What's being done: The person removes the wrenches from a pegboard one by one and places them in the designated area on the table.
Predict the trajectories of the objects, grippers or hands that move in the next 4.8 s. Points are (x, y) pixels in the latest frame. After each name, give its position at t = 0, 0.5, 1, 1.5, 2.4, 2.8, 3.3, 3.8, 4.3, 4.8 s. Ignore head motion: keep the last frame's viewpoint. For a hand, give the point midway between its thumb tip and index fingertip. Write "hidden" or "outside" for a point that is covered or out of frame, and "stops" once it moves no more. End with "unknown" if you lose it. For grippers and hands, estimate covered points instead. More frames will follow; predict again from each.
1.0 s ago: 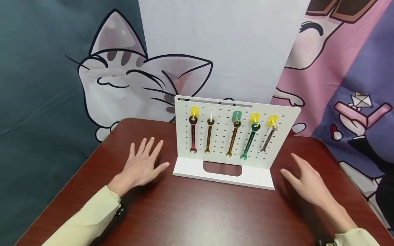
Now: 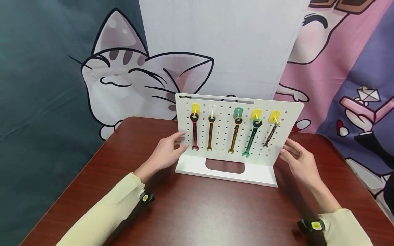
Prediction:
red combination wrench: (195, 133) (195, 133) (195, 131) (192, 134) (191, 137) (190, 139) (190, 140) (190, 139) (183, 140) (173, 145)
left hand: (185, 138) (194, 132) (194, 127) (195, 129) (193, 130) (193, 130) (193, 131) (192, 130) (186, 131) (176, 136)
right hand: (284, 145) (284, 148) (281, 152) stops

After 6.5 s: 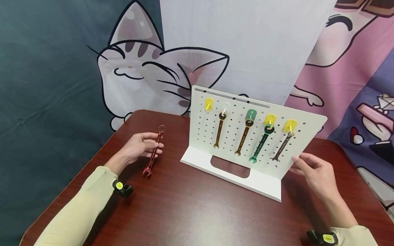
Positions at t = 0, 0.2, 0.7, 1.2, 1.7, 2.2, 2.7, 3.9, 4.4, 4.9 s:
red combination wrench: (155, 150) (153, 151) (147, 152) (140, 153) (132, 152) (128, 153) (124, 153) (118, 155) stops
left hand: (159, 141) (156, 142) (151, 142) (144, 143) (136, 143) (132, 143) (129, 145) (124, 148) stops

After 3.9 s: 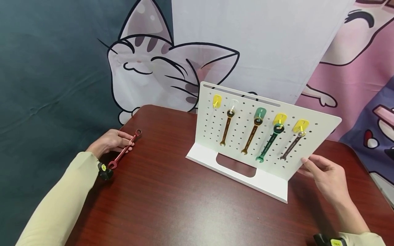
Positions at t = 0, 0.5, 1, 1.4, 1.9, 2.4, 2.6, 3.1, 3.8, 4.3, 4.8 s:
left hand: (131, 142) (131, 143) (129, 144) (128, 145) (126, 144) (133, 135) (144, 129) (166, 126) (184, 127) (196, 128) (208, 128)

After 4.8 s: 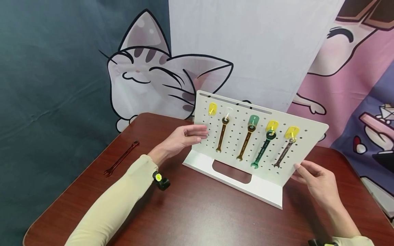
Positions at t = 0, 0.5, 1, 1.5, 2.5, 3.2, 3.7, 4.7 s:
yellow-gold combination wrench: (222, 135) (222, 135) (222, 135) (222, 135) (222, 135) (220, 139) (219, 141) (216, 142)
left hand: (204, 134) (211, 134) (215, 134) (217, 134) (225, 134) (225, 135) (224, 136) (222, 136)

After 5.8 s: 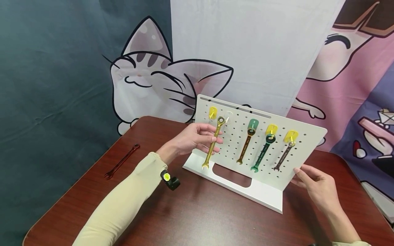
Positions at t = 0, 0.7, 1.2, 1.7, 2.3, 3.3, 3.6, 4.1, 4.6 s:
yellow-gold combination wrench: (214, 142) (206, 148) (201, 151) (196, 153) (190, 157) (185, 160) (182, 161) (178, 162) (175, 164)
left hand: (219, 137) (211, 142) (206, 145) (200, 146) (195, 151) (188, 154) (186, 155) (183, 156) (179, 158)

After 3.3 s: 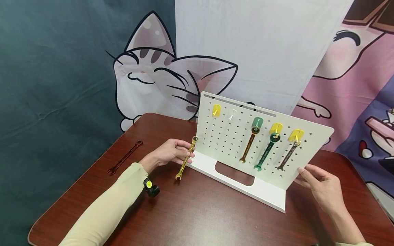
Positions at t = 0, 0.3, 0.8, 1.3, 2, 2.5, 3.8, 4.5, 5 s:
yellow-gold combination wrench: (187, 158) (185, 159) (181, 160) (177, 161) (173, 162) (169, 163) (157, 163) (151, 163) (148, 163)
left hand: (191, 152) (189, 153) (185, 154) (182, 155) (177, 157) (173, 157) (161, 158) (156, 158) (153, 157)

